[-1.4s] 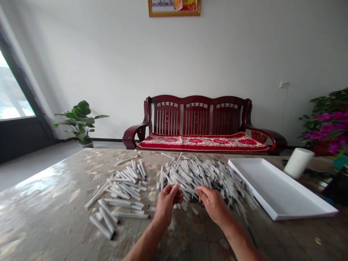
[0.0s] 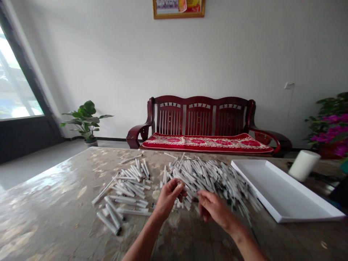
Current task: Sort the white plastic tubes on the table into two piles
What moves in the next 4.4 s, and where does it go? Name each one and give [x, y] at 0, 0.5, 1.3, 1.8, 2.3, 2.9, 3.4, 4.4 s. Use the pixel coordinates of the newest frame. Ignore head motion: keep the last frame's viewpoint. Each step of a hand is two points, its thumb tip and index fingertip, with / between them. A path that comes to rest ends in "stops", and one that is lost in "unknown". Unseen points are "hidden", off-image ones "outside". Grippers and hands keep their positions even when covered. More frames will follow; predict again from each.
white plastic tube: [188, 191] [168, 184] hidden hidden hidden hidden hidden hidden
left hand: [185, 184]/[184, 188] [173, 177]/[172, 185] [153, 193]/[158, 190] [136, 205]/[146, 197] [142, 206]/[152, 197] [166, 198]/[167, 195] [180, 193]/[180, 193] [188, 193]/[189, 194]
right hand: [197, 195]/[192, 201] [197, 198]/[192, 194] [176, 225]/[169, 211] [189, 203]/[183, 195] [193, 202]/[185, 201] [196, 200]/[187, 199] [199, 191]/[195, 193] [201, 188]/[201, 197]

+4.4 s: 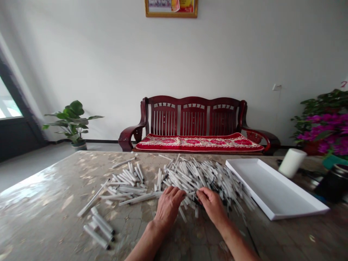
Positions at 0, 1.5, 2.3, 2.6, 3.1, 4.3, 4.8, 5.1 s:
white plastic tube with dark tip: [190, 194] [190, 196] [189, 200] [191, 201] [175, 193] [180, 188] [184, 189] [186, 191]
left hand: [184, 196]/[185, 197] [185, 199]/[187, 197] [182, 204]/[188, 206] [185, 203]/[189, 210] [179, 182]/[178, 186] [174, 179]/[172, 185] [180, 181]/[177, 187] [185, 183]/[185, 187]
right hand: [197, 191]/[197, 199] [196, 192]/[194, 196] [195, 196]/[193, 197] [197, 196]/[194, 196] [209, 186]/[206, 181] [199, 188]/[197, 184] [193, 192]/[191, 194] [192, 197]/[188, 194]

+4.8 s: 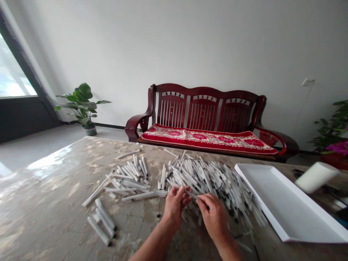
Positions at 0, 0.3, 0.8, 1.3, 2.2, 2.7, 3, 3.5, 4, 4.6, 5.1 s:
white plastic tube with dark tip: [189, 194] [192, 197] [199, 192] hidden hidden hidden hidden hidden hidden hidden hidden
white plastic tube: hidden hidden hidden hidden hidden hidden [192, 200] [181, 187] [188, 194] stops
left hand: [185, 184]/[182, 189] [191, 187]/[191, 192] [173, 177]/[176, 178] [182, 189]/[189, 180] [154, 196]/[156, 192] [180, 193]/[181, 192] [189, 202]/[191, 201] [180, 185]/[182, 187] [185, 187]/[181, 189] [184, 186]/[181, 191] [184, 187]/[181, 191]
right hand: [199, 198]/[196, 199] [198, 205]/[193, 200] [214, 195]/[210, 192] [224, 192]/[225, 185] [195, 207]/[186, 197] [201, 200]/[196, 190] [197, 199]/[191, 201] [210, 193]/[207, 185] [199, 198]/[197, 205] [199, 197]/[196, 197] [200, 196]/[197, 193]

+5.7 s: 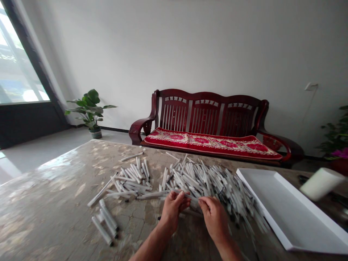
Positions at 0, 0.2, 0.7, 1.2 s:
white plastic tube: [191, 197] [191, 196] [186, 193] [183, 190]
left hand: [185, 191]/[183, 194] [185, 190]/[182, 194] [182, 187]/[178, 194] [178, 186]/[175, 191]
right hand: [201, 199]/[198, 201] [202, 198]/[199, 193] [209, 197]/[206, 191] [211, 196]/[209, 197]

